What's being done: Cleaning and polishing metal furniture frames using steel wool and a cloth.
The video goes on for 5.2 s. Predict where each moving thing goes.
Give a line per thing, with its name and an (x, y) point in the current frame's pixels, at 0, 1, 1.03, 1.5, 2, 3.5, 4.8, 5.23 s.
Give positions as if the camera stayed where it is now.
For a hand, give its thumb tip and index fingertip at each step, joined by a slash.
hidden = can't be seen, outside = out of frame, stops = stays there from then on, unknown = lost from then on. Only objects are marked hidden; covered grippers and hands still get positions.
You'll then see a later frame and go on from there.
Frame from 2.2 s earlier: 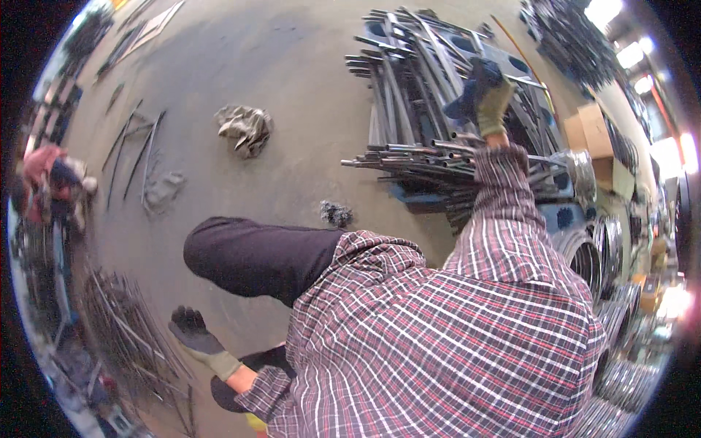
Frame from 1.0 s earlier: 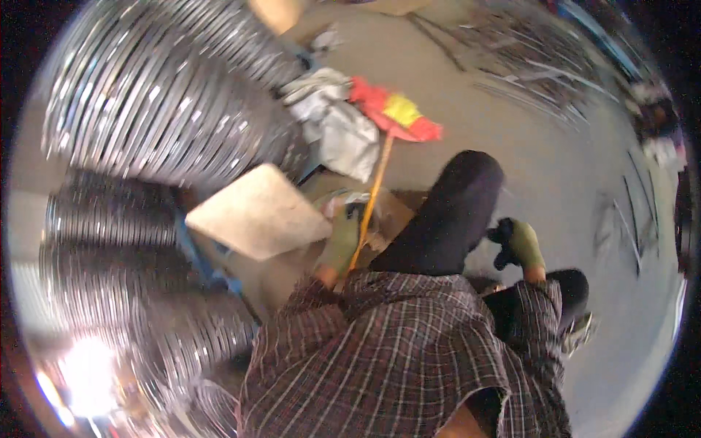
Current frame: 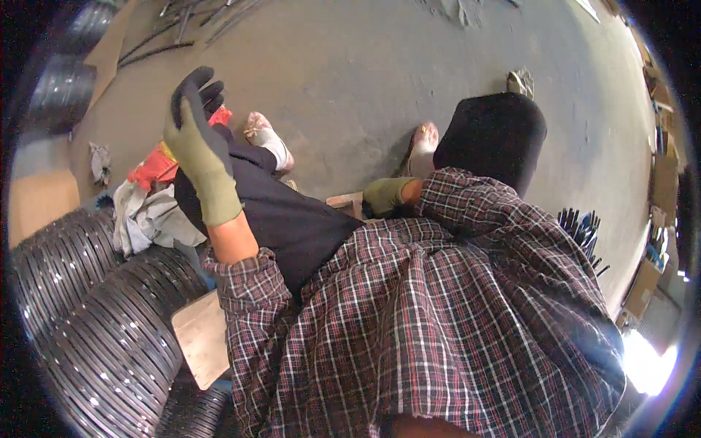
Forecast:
blue cloth: (374, 143) (377, 179) (381, 177) (391, 125) (403, 130) (557, 16) (497, 35) (500, 31)
left hand: (188, 86)/(202, 73) (240, 28)/(252, 31) (255, 33)/(264, 35) (293, 61)/(289, 54) outside outside outside outside
right hand: (367, 218)/(365, 214) (339, 209)/(341, 203) (342, 207)/(343, 202) (338, 164)/(350, 161) (359, 153)/(363, 155) (567, 2)/outside (512, 7)/(505, 12) (517, 7)/(512, 9)

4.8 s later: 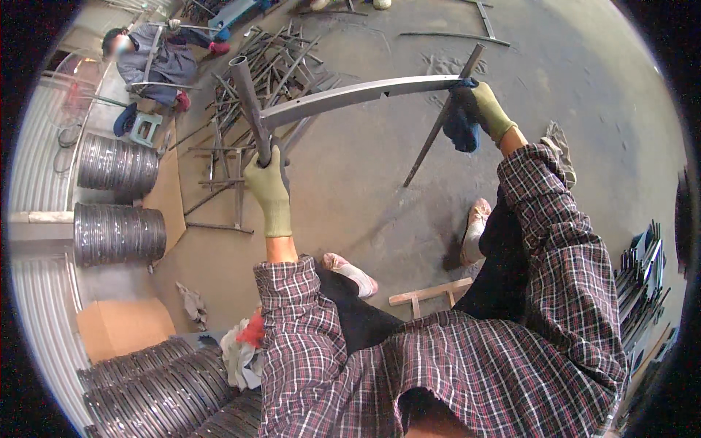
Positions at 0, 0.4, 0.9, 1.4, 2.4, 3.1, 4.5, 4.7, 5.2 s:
blue cloth: (461, 123) (461, 116) (463, 116) (461, 116) (433, 74) (435, 79) (441, 130) (442, 137) (441, 140)
H-shaped metal frame: (361, 92) (364, 92) (366, 92) (362, 93) (348, 90) (347, 93) (352, 97) (355, 101) (351, 105)
left hand: (273, 146)/(276, 155) (274, 145)/(278, 149) (278, 145)/(286, 155) (271, 145)/(280, 152) (317, 158)/(317, 162) (304, 161)/(309, 158) (245, 134)/(230, 122) (250, 132)/(238, 118) (246, 139)/(238, 127)
right hand: (456, 86)/(454, 94) (459, 82)/(458, 84) (462, 80)/(461, 81) (462, 76)/(460, 77) (430, 30)/(433, 13) (436, 37)/(441, 18) (452, 96)/(449, 99) (447, 102)/(443, 105) (444, 107)/(440, 108)

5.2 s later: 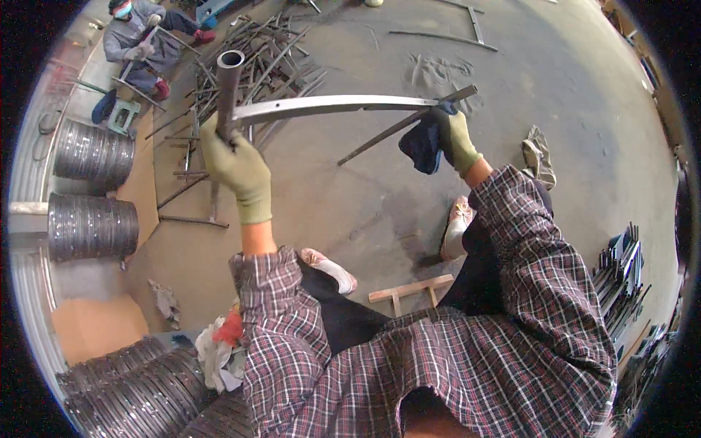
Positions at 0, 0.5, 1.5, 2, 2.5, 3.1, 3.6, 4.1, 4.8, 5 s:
blue cloth: (425, 142) (427, 137) (436, 113) (440, 114) (440, 118) (432, 94) (432, 89) (438, 94) (440, 93) (434, 92)
left hand: (230, 132)/(223, 119) (221, 141)/(210, 127) (249, 150)/(255, 150) (244, 155)/(243, 150) (243, 158)/(241, 151) (248, 156)/(253, 153) (265, 159)/(267, 153) (266, 159)/(268, 153) (253, 156)/(258, 152) (254, 156)/(259, 152)
right hand: (431, 110)/(426, 111) (427, 109)/(422, 109) (437, 80)/(439, 62) (440, 86)/(443, 70) (442, 86)/(440, 75) (432, 61)/(434, 42) (431, 43)/(438, 17) (438, 45)/(442, 18) (443, 47)/(443, 25) (443, 44)/(443, 26)

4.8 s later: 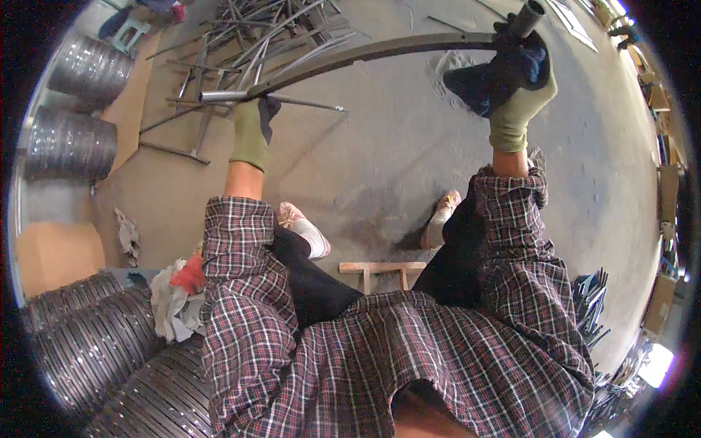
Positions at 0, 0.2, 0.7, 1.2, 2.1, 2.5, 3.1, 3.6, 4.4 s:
blue cloth: (487, 81) (480, 79) (481, 83) (481, 85) (452, 126) (448, 133) (447, 130) (444, 120) (510, 234)
H-shaped metal frame: (370, 50) (372, 53) (376, 54) (376, 48) (375, 52) (376, 46) (369, 58) (376, 56) (344, 37)
left hand: (258, 91)/(265, 88) (259, 91)/(266, 88) (263, 91)/(266, 88) (263, 84)/(264, 79) (255, 47)/(247, 24) (252, 28)/outside (257, 38)/(246, 1) (266, 67)/(253, 26) (215, 27)/(194, 16)
right hand: (507, 42)/(513, 24) (506, 39)/(511, 25) (505, 44)/(519, 32) (509, 45)/(516, 32) (486, 91)/(478, 83) (473, 96)/(468, 90) (469, 93)/(460, 97) (465, 90)/(458, 89) (526, 231)/(525, 228)

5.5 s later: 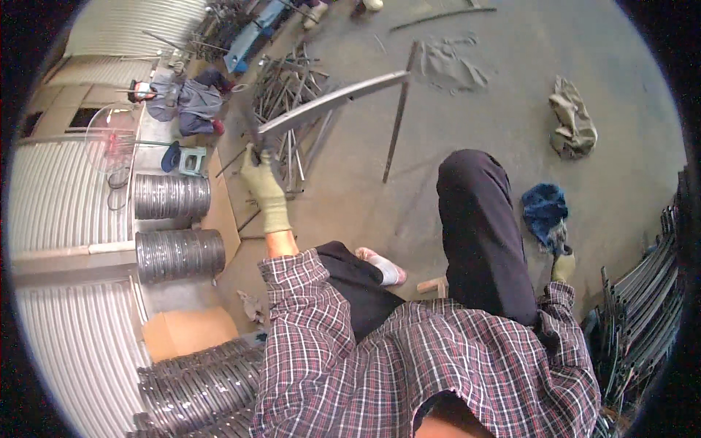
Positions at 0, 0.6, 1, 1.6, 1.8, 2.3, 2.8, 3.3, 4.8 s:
H-shaped metal frame: (334, 99) (334, 62) (370, 99) (394, 100) (377, 110) (380, 107) (360, 128) (356, 149) (376, 131)
steel wool ball: (556, 237) (471, 48) (428, 66) (330, 153) (326, 164) (336, 172) (342, 187) (405, 95) (445, 25)
left hand: (262, 144)/(253, 138) (256, 154)/(265, 146) (320, 158)/(325, 157) (337, 168)/(336, 167) (313, 175)/(317, 154) (319, 184)/(326, 164) (296, 179)/(285, 162) (284, 182)/(319, 184) (281, 199)/(316, 202)
right hand: (561, 240)/(568, 244) (492, 75)/(504, 36) (444, 87)/(459, 54) (363, 163)/(335, 140) (362, 180)/(335, 159) (352, 184)/(314, 155) (345, 199)/(328, 180) (405, 102)/(388, 84) (446, 54)/(403, 53)

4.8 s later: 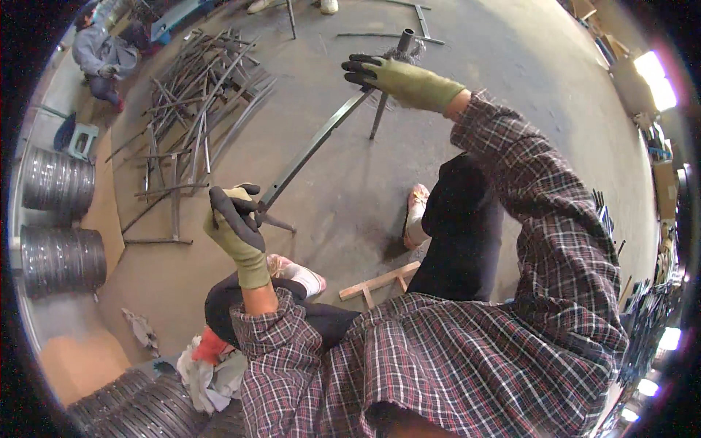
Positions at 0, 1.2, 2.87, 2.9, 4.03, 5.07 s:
H-shaped metal frame: (320, 138) (322, 136) (332, 130) (336, 120) (310, 152) (338, 134)
steel wool ball: (396, 57) (393, 57) (341, 106) (366, 75) (332, 138) (301, 169)
left hand: (211, 194)/(245, 203) (213, 204)/(248, 204) (240, 176)/(270, 190) (239, 175)/(269, 189) (222, 176)/(211, 154) (216, 173)/(231, 155)
right hand: (386, 81)/(350, 72) (388, 72)/(383, 68) (338, 138)/(321, 128) (348, 123)/(332, 112) (322, 150)/(314, 133) (332, 149)/(326, 133)

